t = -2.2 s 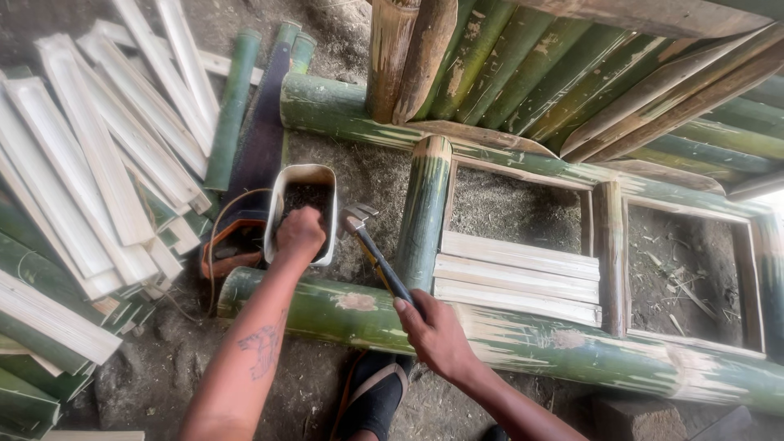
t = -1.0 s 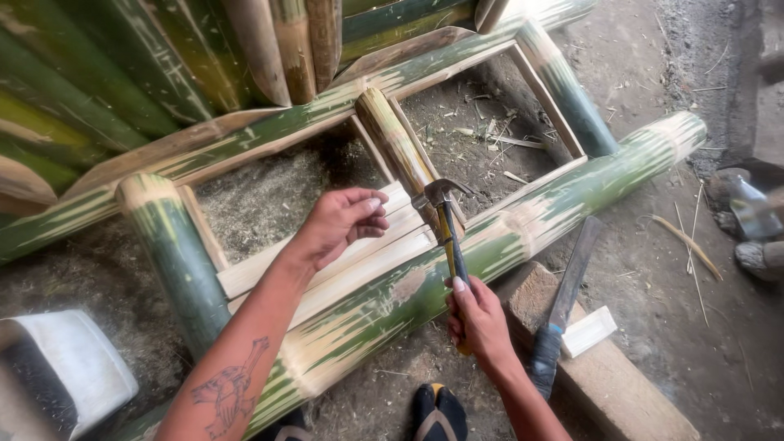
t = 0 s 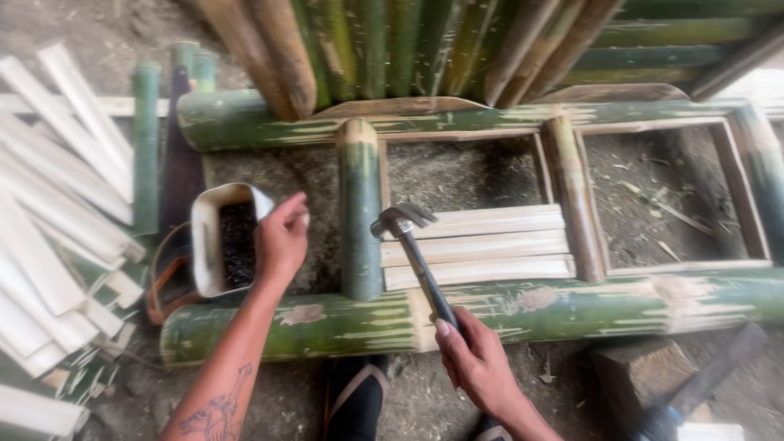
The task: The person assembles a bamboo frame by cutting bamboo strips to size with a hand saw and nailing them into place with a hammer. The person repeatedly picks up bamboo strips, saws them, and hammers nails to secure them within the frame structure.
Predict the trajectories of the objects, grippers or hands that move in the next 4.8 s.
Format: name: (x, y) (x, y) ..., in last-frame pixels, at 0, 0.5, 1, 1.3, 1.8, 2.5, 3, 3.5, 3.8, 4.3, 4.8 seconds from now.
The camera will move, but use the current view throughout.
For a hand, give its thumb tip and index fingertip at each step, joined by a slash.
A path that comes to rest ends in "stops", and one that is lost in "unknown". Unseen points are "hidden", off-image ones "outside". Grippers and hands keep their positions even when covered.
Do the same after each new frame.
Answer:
claw hammer with black and yellow handle: (419, 269) (387, 267) (445, 264) (573, 272) (597, 284) (603, 278) (621, 277) (582, 265) (583, 267) (602, 276) (416, 282)
left hand: (303, 216)/(303, 195) (261, 235)/(266, 236) (353, 210)/(353, 209) (510, 188)/(511, 195) (544, 220)/(537, 219) (553, 225)/(545, 227) (511, 221)/(523, 196) (518, 215)/(527, 203) (519, 212)/(530, 203) (520, 214)/(533, 203) (272, 196)/(279, 178)
right hand: (442, 322)/(433, 323) (405, 315)/(402, 319) (462, 319)/(453, 320) (577, 328)/(561, 327) (596, 315)/(579, 326) (592, 309)/(581, 319) (602, 319)/(587, 328) (581, 301)/(570, 319) (586, 300)/(572, 317) (594, 310)/(580, 326) (447, 321)/(457, 344)

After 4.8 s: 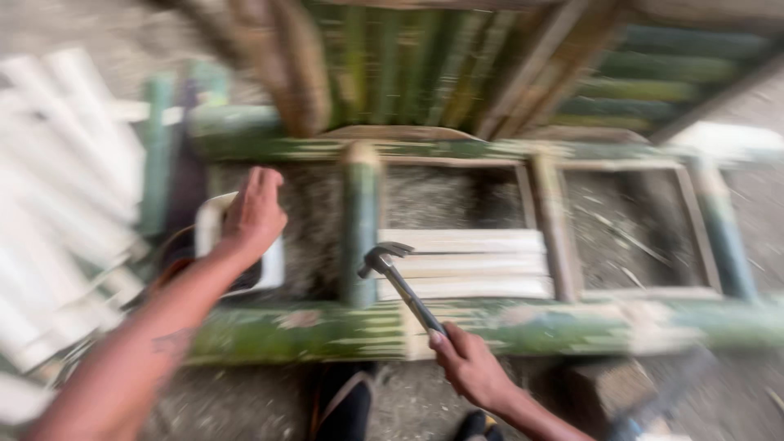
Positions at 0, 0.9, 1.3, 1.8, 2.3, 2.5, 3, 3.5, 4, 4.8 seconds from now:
claw hammer with black and yellow handle: (407, 294) (414, 281) (428, 288) (428, 289) (451, 290) (451, 298) (424, 281) (419, 285) (333, 297) (266, 292)
pale bamboo strip: (35, 247) (35, 247) (35, 247) (35, 247) (35, 247) (35, 247) (35, 247) (35, 247) (35, 247) outside
left hand: (273, 207)/(281, 190) (287, 244)/(285, 249) (384, 238)/(387, 234) (389, 244)/(388, 252) (431, 279)/(431, 258) (443, 301)/(428, 260) (436, 295)/(431, 257) (394, 335)/(397, 306) (191, 292)/(183, 280) (182, 273)/(190, 271)
right hand: (434, 332)/(442, 355) (410, 315)/(410, 334) (430, 320)/(426, 343) (426, 324)/(422, 343) (444, 336)/(434, 348) (431, 325)/(425, 339) (432, 318)/(431, 337) (427, 311)/(434, 324) (332, 321)/(349, 304) (257, 330)/(253, 317)

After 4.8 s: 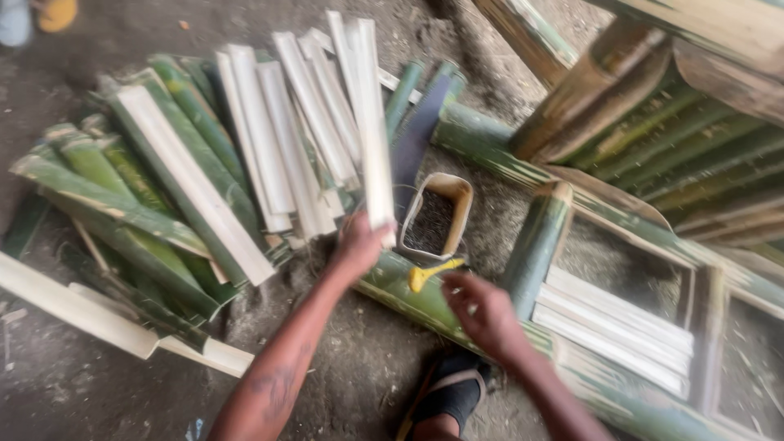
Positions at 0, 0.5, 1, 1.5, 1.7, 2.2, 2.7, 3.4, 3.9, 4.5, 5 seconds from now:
pale bamboo strip: (372, 129) (695, 309) (704, 292) (691, 302) (714, 309) (672, 313) (681, 318) outside outside outside outside
left hand: (393, 222)/(389, 222) (556, 289)/(557, 279) (548, 266)/(544, 265) (567, 245)/(559, 248) (618, 282)/(612, 285) (646, 329)/(629, 302) (654, 329)/(639, 299) outside outside outside outside
right hand: (449, 296)/(441, 284) (701, 318)/(680, 322) (653, 324)/(643, 331) (667, 334)/(648, 346) (680, 361)/(659, 364) (688, 402)/(665, 404) (703, 434)/(675, 435) outside outside outside outside

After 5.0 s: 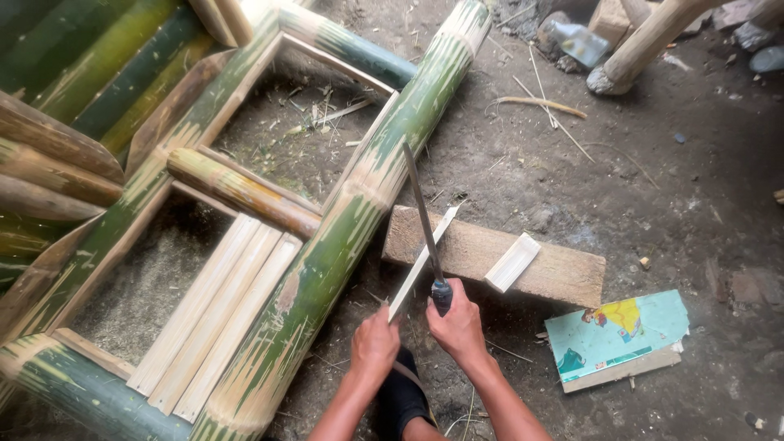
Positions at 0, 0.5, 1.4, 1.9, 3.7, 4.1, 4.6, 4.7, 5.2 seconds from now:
claw hammer with black and yellow handle: outside outside outside outside outside outside outside outside (274, 271)
machete with dark wrapped handle: (426, 227) (430, 222) (432, 230) (429, 232) hidden hidden hidden hidden (441, 216)
pale bamboo strip: (414, 274) (421, 265) (423, 276) (407, 299) (198, 270) (164, 287) stops
left hand: (396, 317)/(394, 316) (405, 305)/(400, 301) (405, 316)/(406, 310) (412, 319)/(403, 315) outside outside outside outside (139, 297)/(149, 293)
right hand: (429, 297)/(438, 287) (432, 284)/(442, 274) (439, 294)/(447, 284) (441, 289)/(450, 277) (199, 253)/(210, 247) outside outside outside (287, 305)/(288, 287)

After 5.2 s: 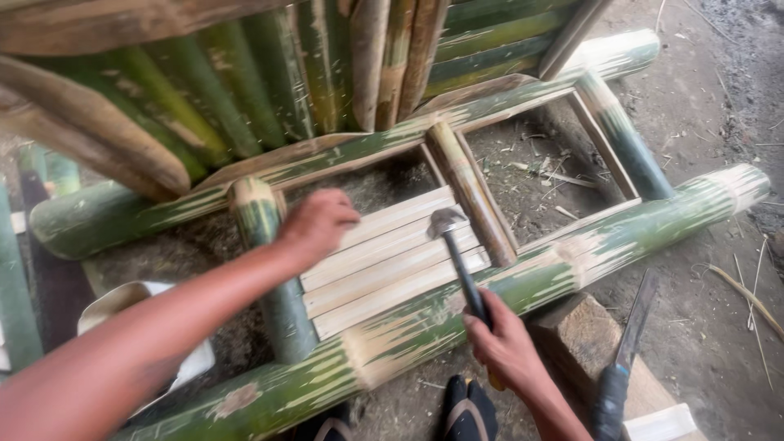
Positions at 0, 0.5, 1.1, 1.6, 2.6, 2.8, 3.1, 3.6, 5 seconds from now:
claw hammer with black and yellow handle: (466, 279) (506, 243) (479, 227) (493, 239) (506, 219) (489, 218) (488, 223) (334, 275) (349, 278)
left hand: (349, 218)/(356, 220) (440, 196)/(440, 201) (440, 193)/(443, 201) (427, 184)/(429, 181) (419, 192)/(413, 216) (420, 191)/(413, 216) (420, 193)/(414, 216) (203, 278)/(205, 280) (303, 245)/(306, 242)
right hand: (462, 316)/(460, 298) (506, 272)/(495, 282) (481, 252)/(478, 266) (493, 264)/(488, 277) (499, 248)/(494, 261) (494, 246)/(490, 262) (490, 254)/(485, 267) (368, 292)/(391, 313) (371, 305)/(385, 326)

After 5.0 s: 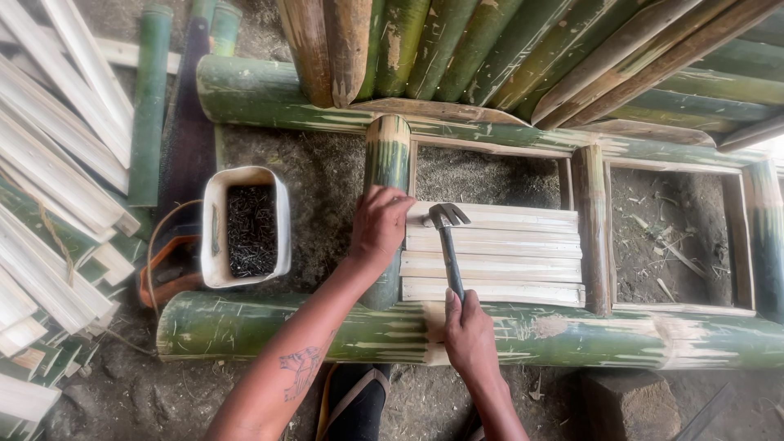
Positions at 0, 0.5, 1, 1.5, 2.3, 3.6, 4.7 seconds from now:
claw hammer with black and yellow handle: (450, 260) (456, 257) (478, 259) (444, 255) (451, 250) (415, 301) (415, 301)
wide pale bamboo strip: (22, 397) (22, 397) (22, 397) (22, 397) (22, 397) (22, 397) outside
narrow pale bamboo strip: (43, 245) (43, 245) (43, 245) (43, 245) (43, 245) outside (37, 219)
left hand: (409, 205)/(413, 203) (416, 214)/(410, 222) (447, 243)/(448, 224) (467, 271)/(457, 225) (465, 265)/(460, 223) (102, 261)/(60, 264) (130, 354)/(128, 333)
right hand: (454, 292)/(453, 317) (456, 295)/(446, 314) (475, 297)/(467, 319) (457, 282)/(453, 295) (463, 282)/(460, 297) (173, 357)/(172, 342) (197, 309)/(204, 284)

